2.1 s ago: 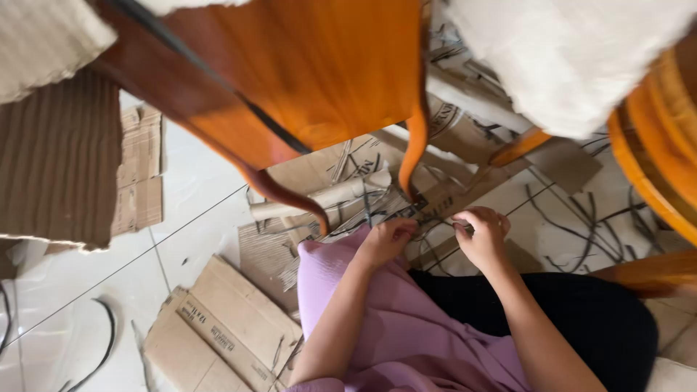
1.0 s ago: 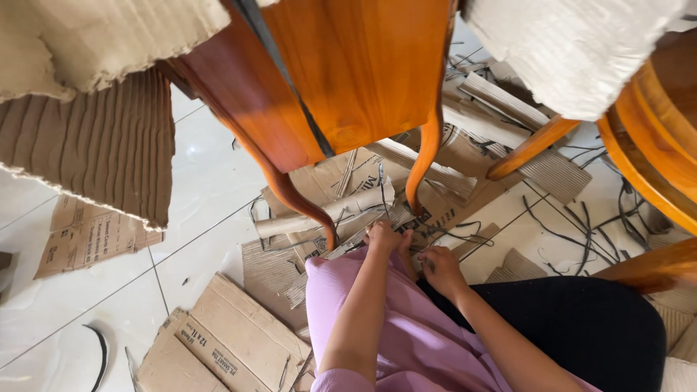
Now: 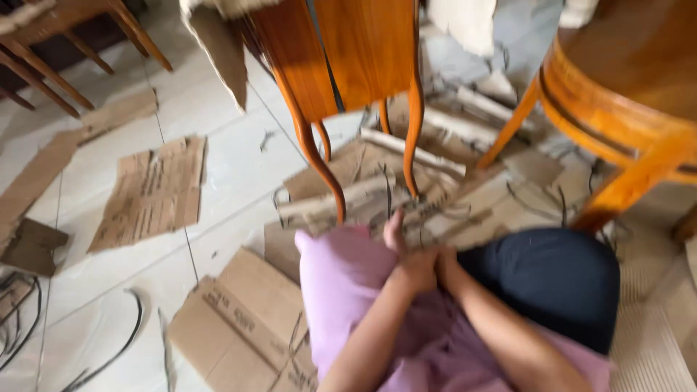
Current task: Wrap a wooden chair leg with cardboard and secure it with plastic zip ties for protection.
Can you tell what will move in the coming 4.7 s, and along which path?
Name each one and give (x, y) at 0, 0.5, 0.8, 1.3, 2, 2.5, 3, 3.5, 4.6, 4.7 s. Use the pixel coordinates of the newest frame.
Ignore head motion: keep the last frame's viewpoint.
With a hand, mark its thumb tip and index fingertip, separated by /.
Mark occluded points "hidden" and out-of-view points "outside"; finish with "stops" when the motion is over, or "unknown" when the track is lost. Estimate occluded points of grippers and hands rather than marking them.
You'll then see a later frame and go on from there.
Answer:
rolled pale cardboard sleeve: (414, 152) (414, 152) (414, 152) (414, 152) (414, 152) (414, 152) (414, 152) (414, 152) (439, 172) (433, 176)
wide dark plastic tie: hidden (396, 224) (395, 219) (431, 226) (450, 195) (459, 201) (433, 157) (447, 210) (449, 182) (447, 177)
left hand: (414, 234)/(410, 217) (392, 255)/(398, 238) (406, 244)/(414, 234) (414, 231)/(424, 232) (426, 215)/(425, 208) (420, 218)/(424, 219) (412, 220)/(408, 207) (419, 234)/(413, 228) (437, 190)/(438, 181) (424, 183)/(426, 175)
right hand: (431, 270)/(435, 271) (420, 293)/(440, 303) (419, 283)/(429, 283) (419, 275)/(422, 277) (434, 229)/(427, 211) (481, 185)/(471, 189) (425, 163)/(429, 149) (445, 208)/(447, 202) (453, 162)/(443, 147) (450, 151)/(463, 119)

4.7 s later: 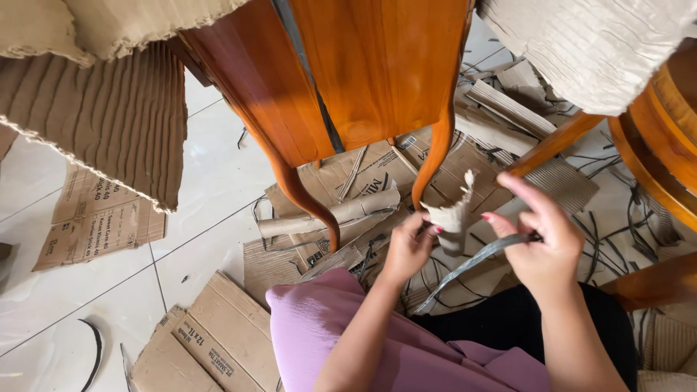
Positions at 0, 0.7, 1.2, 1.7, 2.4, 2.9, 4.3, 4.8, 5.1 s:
rolled pale cardboard sleeve: (451, 223) (438, 161) (439, 160) (438, 187) (437, 197) (441, 197) (433, 195) (444, 189) (442, 190)
wide dark plastic tie: (479, 256) (439, 190) (444, 189) (444, 216) (447, 229) (471, 253) (397, 211) (427, 213) (391, 206)
left hand: (438, 229)/(442, 221) (423, 160)/(419, 152) (425, 164)/(440, 169) (422, 193)/(434, 198) (430, 201)/(418, 175) (431, 194)/(443, 193) (423, 182)/(421, 174) (428, 199)/(437, 199) (407, 190)/(414, 191)
right hand: (486, 217)/(513, 181) (438, 182)/(470, 151) (440, 181)/(440, 170) (438, 211)/(439, 205) (437, 217)/(449, 202) (474, 262)/(461, 230) (432, 186)/(445, 178) (435, 179)/(457, 173) (435, 175)/(453, 174)

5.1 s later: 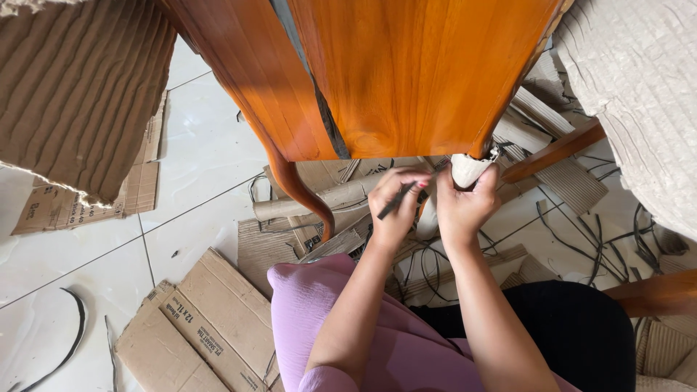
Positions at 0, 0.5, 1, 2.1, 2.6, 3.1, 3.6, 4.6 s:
wide dark plastic tie: (405, 193) (486, 198) (480, 193) (449, 177) (460, 167) (459, 187) (448, 179) (470, 178)
left hand: (423, 176)/(431, 178) (476, 189)/(470, 184) (469, 193)/(473, 190) (442, 189)/(447, 163) (458, 183)/(458, 185) (424, 185)/(433, 186) (413, 160)/(414, 159) (441, 176)/(445, 186)
right hand: (451, 162)/(471, 163) (470, 190)/(472, 178) (460, 207)/(452, 206) (463, 187)/(457, 187) (459, 189)/(452, 188) (455, 188)/(467, 189) (461, 194)/(465, 202) (503, 181)/(501, 184)

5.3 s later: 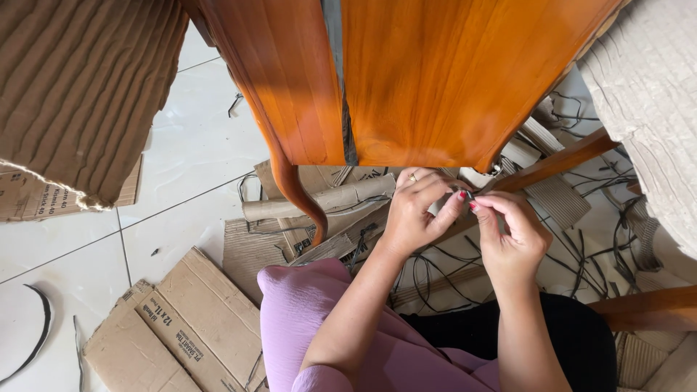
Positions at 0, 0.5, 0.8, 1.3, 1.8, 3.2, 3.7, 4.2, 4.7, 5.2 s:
thin dark plastic tie: hidden hidden hidden hidden hidden (412, 268) (422, 254) (460, 269) (410, 257) (423, 269)
left hand: (467, 196)/(458, 198) (460, 191)/(457, 194) (461, 193)/(460, 194) (453, 207)/(465, 189) (460, 203)/(460, 198) (411, 300)/(406, 298) (420, 247)/(421, 244) (438, 275)/(432, 258) (387, 257)/(392, 252) (441, 274)/(443, 284)
right hand: (473, 199)/(477, 202) (468, 199)/(473, 200) (466, 197)/(466, 201) (471, 199)/(470, 197) (466, 208)/(467, 200) (416, 267)/(419, 267) (431, 266)/(431, 249) (461, 256)/(459, 245) (504, 249)/(503, 239) (486, 252)/(528, 238)

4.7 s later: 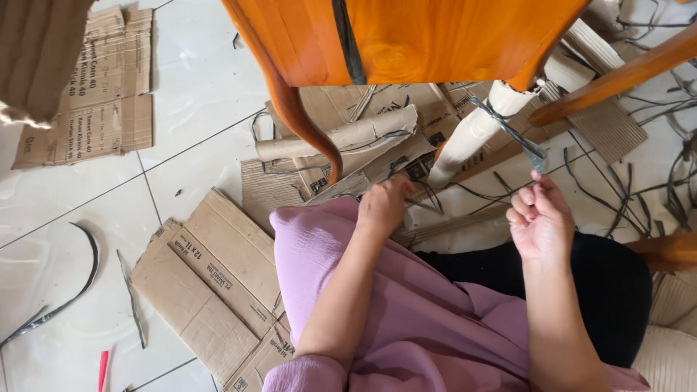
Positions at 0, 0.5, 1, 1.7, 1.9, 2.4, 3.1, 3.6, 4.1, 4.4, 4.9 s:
thin dark plastic tie: (479, 196) (471, 205) (477, 201) (567, 134) (518, 141) (441, 151) (450, 185) (455, 179) (456, 169) (455, 166) (448, 176)
thin dark plastic tie: (427, 196) (437, 206) stops
left hand: (404, 196)/(410, 191) (460, 213)/(462, 223) (443, 201)/(445, 210) (430, 159)/(429, 149) (439, 123)/(427, 98) (425, 146)/(438, 137) (447, 173)/(460, 183) (456, 179)/(456, 183) (454, 173)/(451, 176) (451, 155)/(452, 153) (449, 189)/(453, 193)
right hand: (534, 187)/(534, 175) (513, 190)/(565, 174) (492, 204)/(489, 201) (591, 158)/(583, 147) (516, 149)/(518, 136) (492, 152)/(487, 147) (462, 202)/(454, 192) (457, 180)/(464, 173) (457, 176)/(463, 178) (460, 178)/(454, 177) (455, 180)/(453, 177)

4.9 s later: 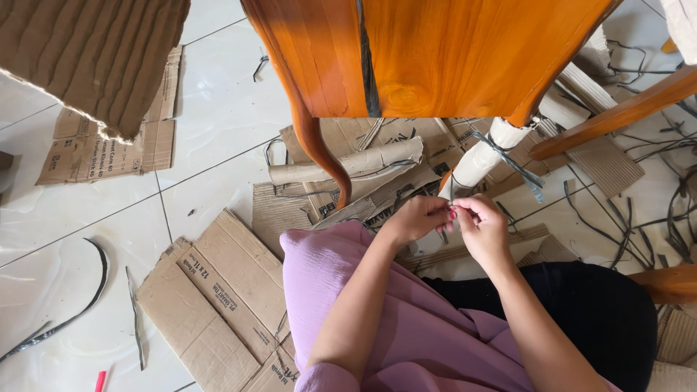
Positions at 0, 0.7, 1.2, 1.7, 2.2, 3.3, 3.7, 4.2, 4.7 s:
thin dark plastic tie: (451, 203) (472, 184) (467, 193) (458, 183) (460, 180) (457, 180) (459, 183) (453, 184) (467, 182)
left hand: (452, 215)/(456, 219) (435, 171)/(449, 181) (468, 189)/(471, 187) (461, 189)/(461, 184) (463, 188)/(456, 173) (457, 193)/(441, 145) (454, 185)/(431, 153) (444, 177)/(425, 158) (418, 204)/(408, 188)
right hand: (457, 207)/(455, 204) (489, 195)/(487, 193) (477, 198)/(468, 194) (462, 192)/(459, 186) (463, 190)/(464, 188) (469, 192)/(460, 187) (468, 188)/(463, 188) (470, 193)/(467, 189) (442, 231)/(454, 227)

